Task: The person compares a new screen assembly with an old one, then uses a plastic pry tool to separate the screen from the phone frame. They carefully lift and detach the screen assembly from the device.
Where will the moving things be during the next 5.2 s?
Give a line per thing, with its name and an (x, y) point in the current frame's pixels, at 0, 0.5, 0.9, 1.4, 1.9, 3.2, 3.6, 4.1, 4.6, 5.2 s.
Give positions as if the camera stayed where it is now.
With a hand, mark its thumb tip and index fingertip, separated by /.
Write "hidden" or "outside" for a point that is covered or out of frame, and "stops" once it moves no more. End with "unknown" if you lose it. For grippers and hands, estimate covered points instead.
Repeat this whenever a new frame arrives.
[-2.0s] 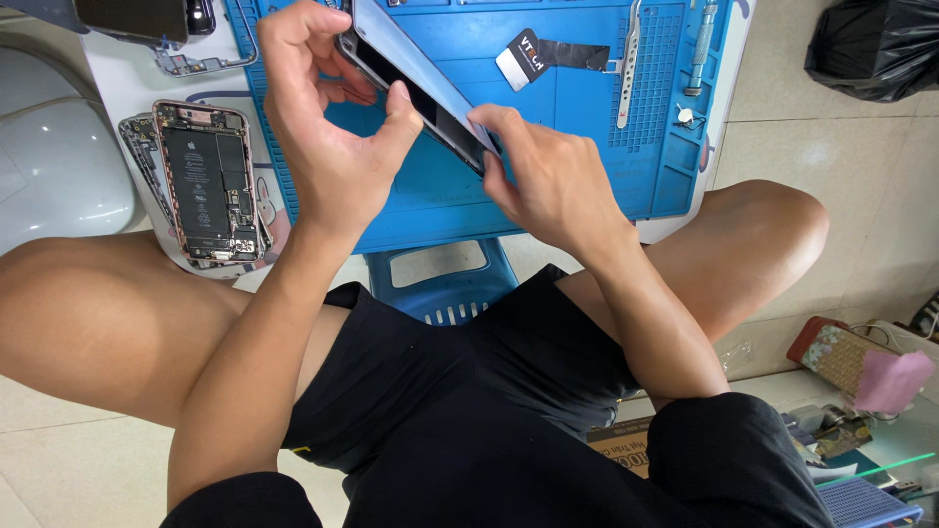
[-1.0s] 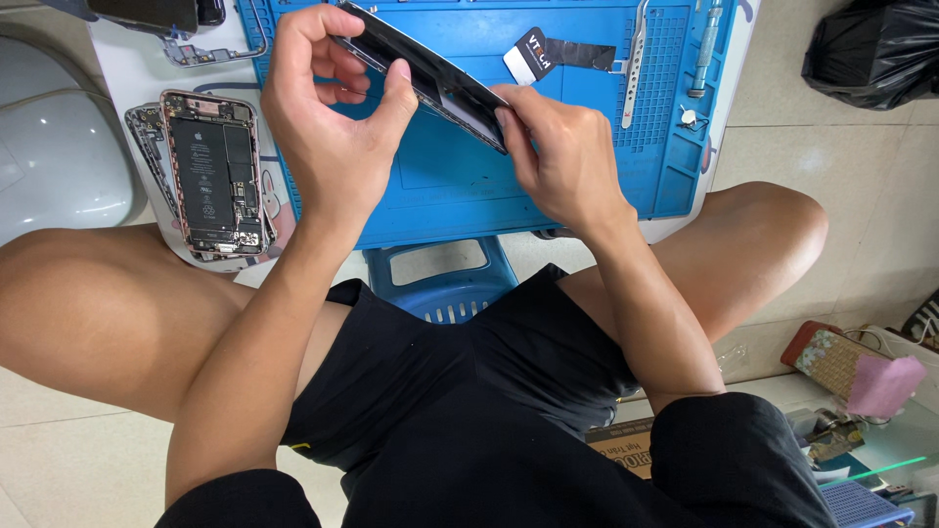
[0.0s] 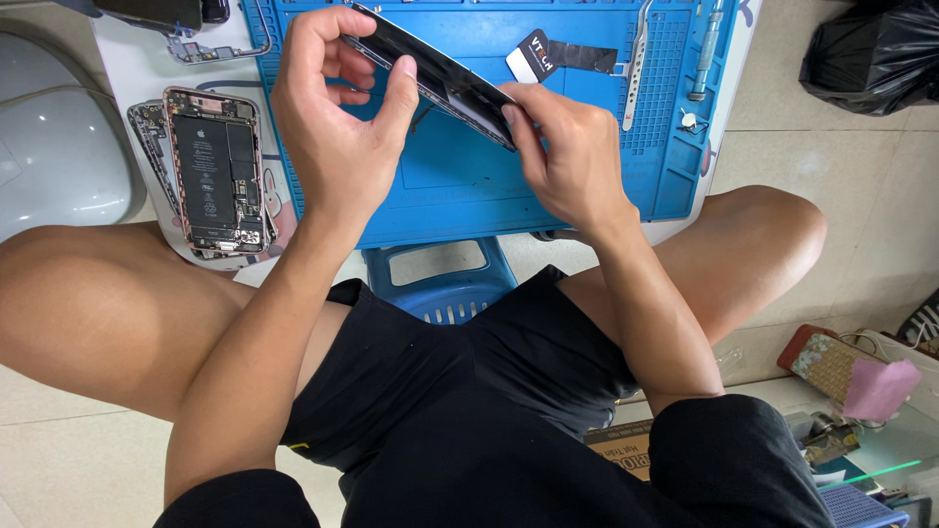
phone screen assembly: (436, 60) (448, 69) (486, 100) (515, 138) (511, 153) (530, 142) stops
black phone frame: (434, 92) (448, 114) (463, 114) (500, 146) (503, 188) (504, 196) (505, 196) (504, 197) (519, 199) (510, 200)
left hand: (403, 61)/(370, 35) (433, 80)/(401, 77) (498, 124)/(467, 140) (534, 220)/(484, 136) (541, 224)/(510, 121) (544, 235)/(511, 140) (545, 237)/(511, 140) (548, 239)/(512, 137) (547, 250)/(533, 145) (541, 250)/(518, 161)
right hand: (511, 110)/(496, 94) (514, 135)/(490, 93) (509, 138)/(501, 89) (483, 235)/(504, 128) (517, 170)/(500, 154) (524, 176)/(503, 160) (527, 175)/(505, 159) (539, 165)/(506, 158) (531, 167)/(524, 165) (532, 186)/(513, 181)

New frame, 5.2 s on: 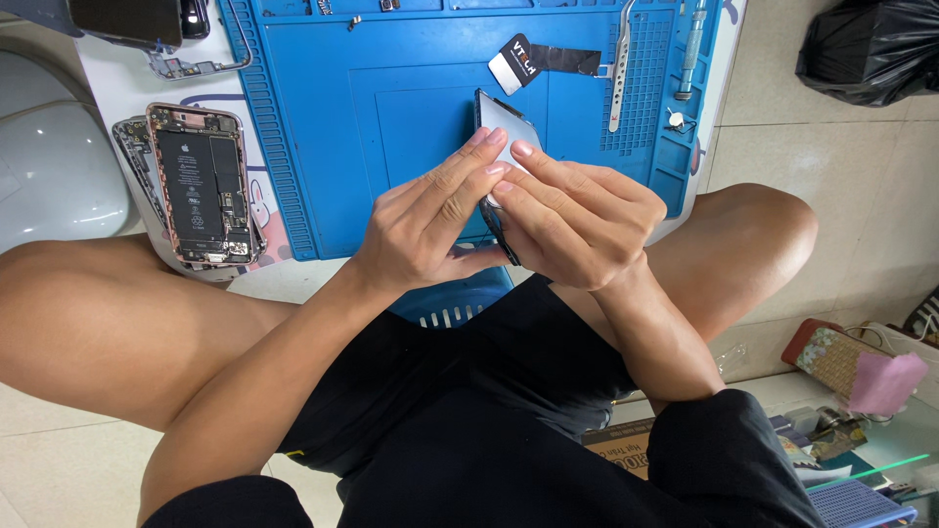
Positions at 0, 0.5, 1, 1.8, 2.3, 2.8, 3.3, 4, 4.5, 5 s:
phone screen assembly: (511, 147) (510, 147) (511, 146) (514, 144) (514, 145) (516, 144) (517, 135) (523, 133) (561, 123) (612, 71)
black phone frame: (491, 205) (491, 207) (492, 201) (496, 202) (495, 198) (498, 189) (499, 183) (503, 178) (494, 171) (410, 139)
left hand: (527, 254)/(499, 166) (523, 253)/(502, 167) (531, 246)/(498, 156) (528, 246)/(499, 160) (536, 241)/(498, 155) (533, 244)/(499, 153) (534, 236)/(496, 152) (538, 228)/(487, 148) (545, 236)/(482, 141) (437, 198)/(332, 46)
right hand: (511, 192)/(493, 187) (515, 190)/(494, 184) (528, 174)/(505, 177) (518, 160)/(497, 165) (514, 148)/(509, 161) (524, 139)/(524, 152) (537, 137)/(533, 150) (549, 130)/(544, 134) (582, 114)/(585, 114) (713, 32)/(675, 54)

